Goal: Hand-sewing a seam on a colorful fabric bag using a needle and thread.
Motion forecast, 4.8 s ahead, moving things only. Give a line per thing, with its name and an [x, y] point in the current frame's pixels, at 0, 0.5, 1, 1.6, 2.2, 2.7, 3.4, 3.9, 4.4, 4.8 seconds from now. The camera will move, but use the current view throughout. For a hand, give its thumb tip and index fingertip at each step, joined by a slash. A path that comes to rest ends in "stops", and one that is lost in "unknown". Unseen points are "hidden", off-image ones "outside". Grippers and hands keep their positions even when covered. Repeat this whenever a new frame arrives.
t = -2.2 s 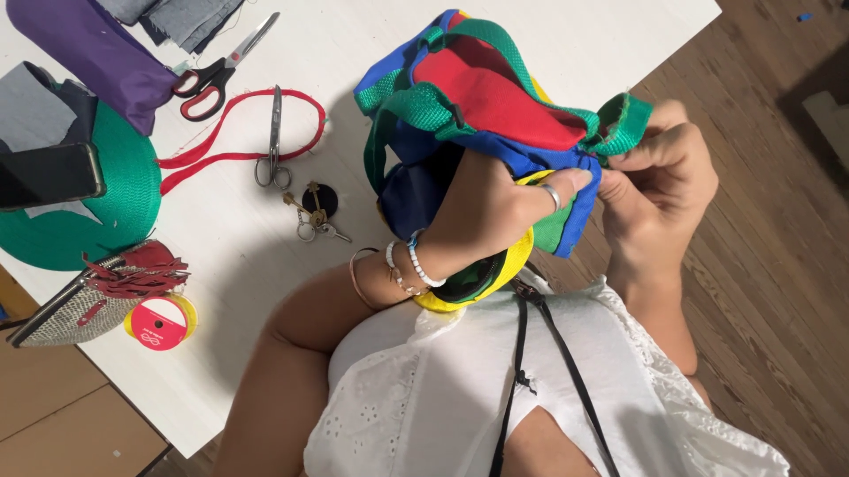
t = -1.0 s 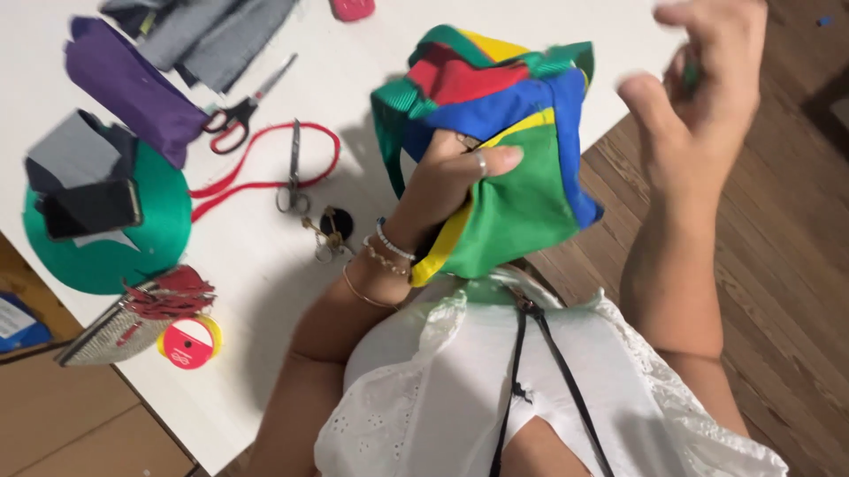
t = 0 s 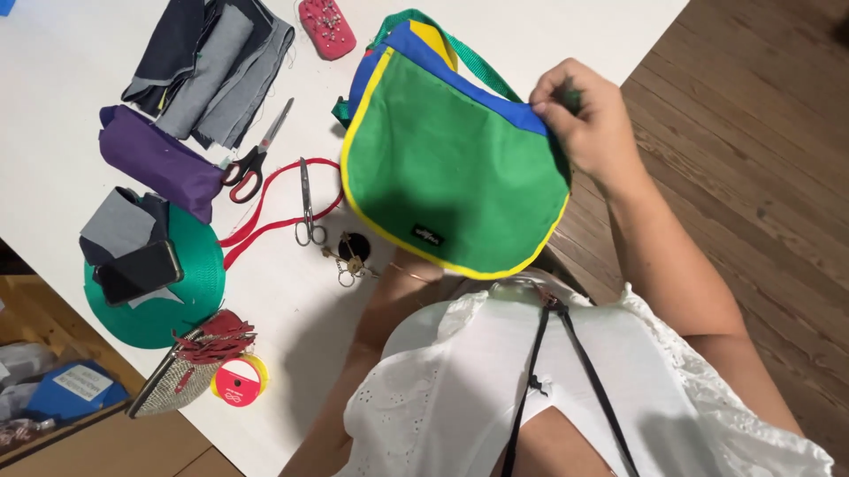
multicolored fabric bag: [454, 152] [428, 156] [421, 127] [421, 140] [466, 139] [425, 138] [384, 147] [374, 160] [415, 140] [406, 154]
green-handled seam ripper: [570, 97] [592, 93] [618, 88] [531, 123] [602, 82] [566, 144] [524, 166] [499, 260] [482, 265] [492, 266]
left hand: [472, 136]/[482, 101] [401, 188]/[406, 160] [396, 192]/[400, 165] [356, 176]/[351, 145] [398, 186]/[394, 156] [396, 163]/[421, 133] [427, 146]/[404, 126] [446, 167]/[432, 155] [431, 154]/[430, 156] [459, 178]/[439, 150]
right hand: [537, 102]/[539, 101] [530, 139]/[526, 135] [582, 104]/[581, 82] [521, 123]/[513, 131] [552, 106]/[555, 71] [537, 145]/[552, 119] [502, 173]/[496, 172] [464, 249]/[465, 250] [456, 271]/[448, 247] [545, 161]/[550, 171]

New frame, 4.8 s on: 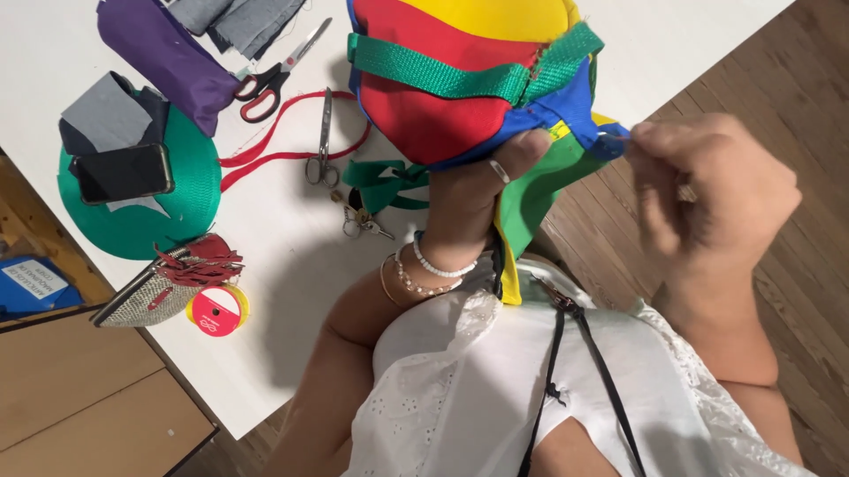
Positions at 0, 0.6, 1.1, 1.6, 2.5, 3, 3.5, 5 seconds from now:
multicolored fabric bag: [484, 93] [475, 103] [481, 102] [538, 102] [501, 104] [566, 111] [540, 137] [513, 143]
green-handled seam ripper: [545, 237] [566, 242] [585, 247] [559, 266] hidden hidden hidden hidden
left hand: [540, 132]/[521, 97] [551, 125]/[533, 106] [528, 106]/[518, 85] [508, 100]/[523, 104] [468, 131]/[498, 120] [469, 104]/[453, 57] [526, 101]/[526, 119] [328, 86]/[322, 89]
right hand: [638, 135]/[642, 146] [595, 132]/[606, 152] [535, 283]/[545, 228] [521, 248]/[539, 247] [679, 135]/[673, 132] outside outside [692, 157]/[655, 107]

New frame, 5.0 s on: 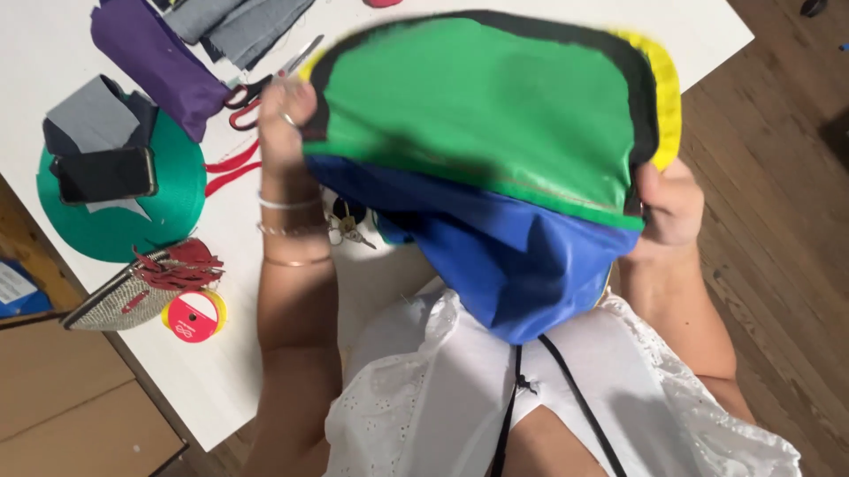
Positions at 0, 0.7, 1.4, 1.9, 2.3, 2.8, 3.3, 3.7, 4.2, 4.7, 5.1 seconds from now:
multicolored fabric bag: [491, 152] [541, 160] [542, 187] [511, 184] [548, 199] [559, 202] [550, 211] [510, 131] [535, 142] [488, 120] [497, 123]
left hand: [316, 91]/[310, 94] [514, 165]/[538, 136] [512, 138]/[550, 130] [525, 129]/[527, 147] [564, 165]/[554, 161] [563, 172]/[562, 171] [566, 180]/[580, 169] [564, 189]/[560, 210] [505, 82]/[518, 101] [530, 147]/[505, 170] [538, 165]/[520, 180]
right hand: [652, 169]/[620, 122] [581, 146]/[563, 144] [627, 146]/[608, 168] [576, 163]/[570, 144] [609, 153]/[587, 174] [643, 159]/[664, 144] [598, 180]/[607, 178] [602, 193]/[624, 195] [572, 177]/[608, 191] [568, 192]/[565, 173] [553, 159]/[568, 161]

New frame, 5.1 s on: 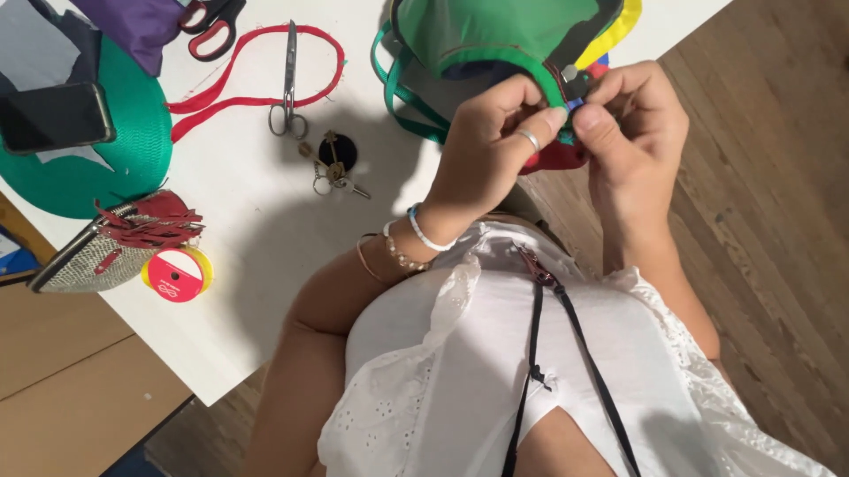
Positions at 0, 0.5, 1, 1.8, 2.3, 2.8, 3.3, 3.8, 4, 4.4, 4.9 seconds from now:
multicolored fabric bag: [511, 60] [522, 63] [523, 57] [536, 56] [529, 62] [527, 61] [523, 62] stops
green-handled seam ripper: hidden [666, 126] [643, 148] [602, 145] [595, 145] [606, 132] [626, 141] [599, 151] stops
left hand: [560, 116]/[537, 134] [571, 110]/[554, 133] [576, 97]/[566, 114] [581, 105]/[578, 120] [581, 114]/[577, 125] [581, 119]/[579, 125] [574, 116]/[564, 131] [566, 117]/[558, 131] [571, 117]/[563, 131] stops
right hand: [580, 108]/[597, 109] [659, 123]/[662, 84] [652, 155]/[630, 144] [597, 151]/[596, 146] [582, 151]/[599, 150] [598, 141]/[618, 145] [622, 146]/[635, 156] [599, 153]/[610, 157] [598, 158]/[606, 155] [595, 159]/[605, 151] [591, 153]/[608, 148]

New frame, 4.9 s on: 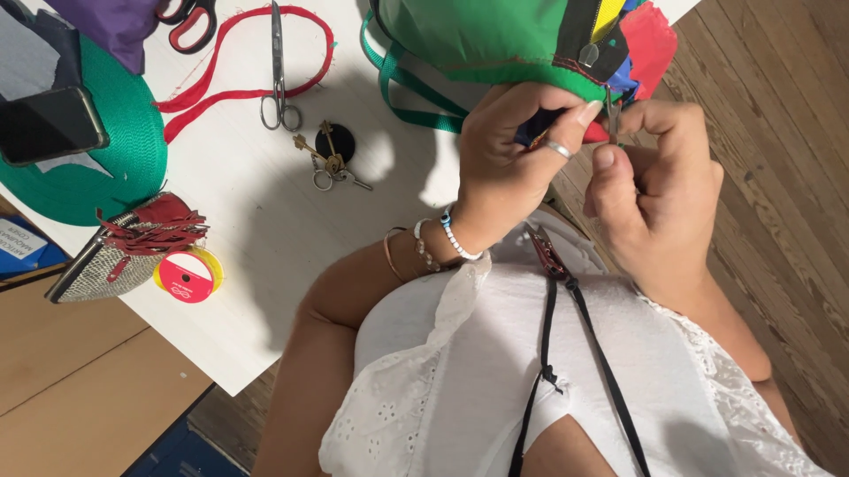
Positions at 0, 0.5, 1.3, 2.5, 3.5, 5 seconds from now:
green-handled seam ripper: [613, 138] [614, 138] [607, 140] [608, 145] [683, 135] [615, 138]
left hand: [583, 108]/[578, 123] [584, 109]/[580, 120] [585, 108]/[577, 122] [586, 106]/[580, 127] [595, 93]/[525, 143] [585, 87]/[525, 139]
right hand: [606, 146]/[625, 138] [607, 147]/[623, 139] [599, 147]/[622, 139] [626, 148]/[603, 138] [702, 120]/[685, 130] [620, 138]/[625, 138]

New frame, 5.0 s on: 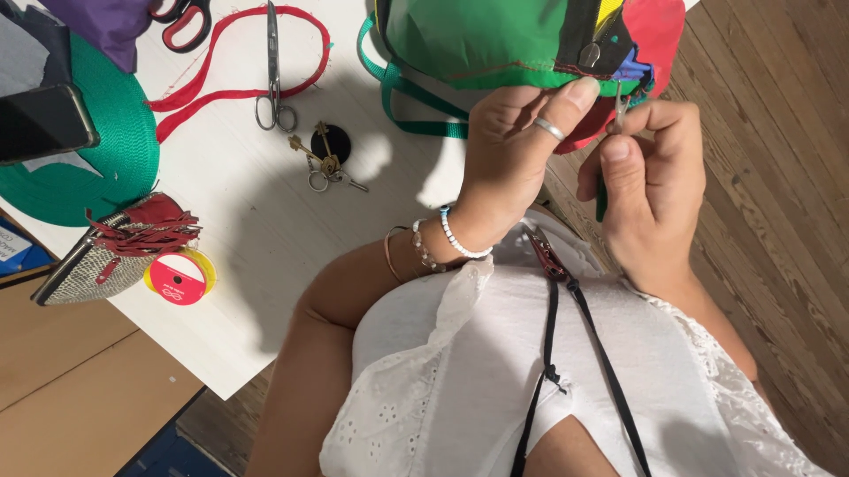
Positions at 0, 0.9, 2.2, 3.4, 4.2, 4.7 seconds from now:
multicolored fabric bag: [531, 53] [526, 58] [511, 58] [521, 60] [529, 65] [525, 68]
green-handled seam ripper: [614, 139] [681, 132] [632, 133] [610, 142] [607, 150] [605, 151]
left hand: [586, 88]/[526, 139] [581, 105]/[513, 142] [566, 123]/[543, 136] [578, 135]/[554, 140] [576, 137]/[517, 170] [571, 137]/[555, 153]
right hand: [619, 139]/[624, 139] [694, 135]/[684, 125] [647, 135]/[651, 130] [626, 152]/[637, 143] [626, 157]/[632, 152] [624, 159]/[624, 151]

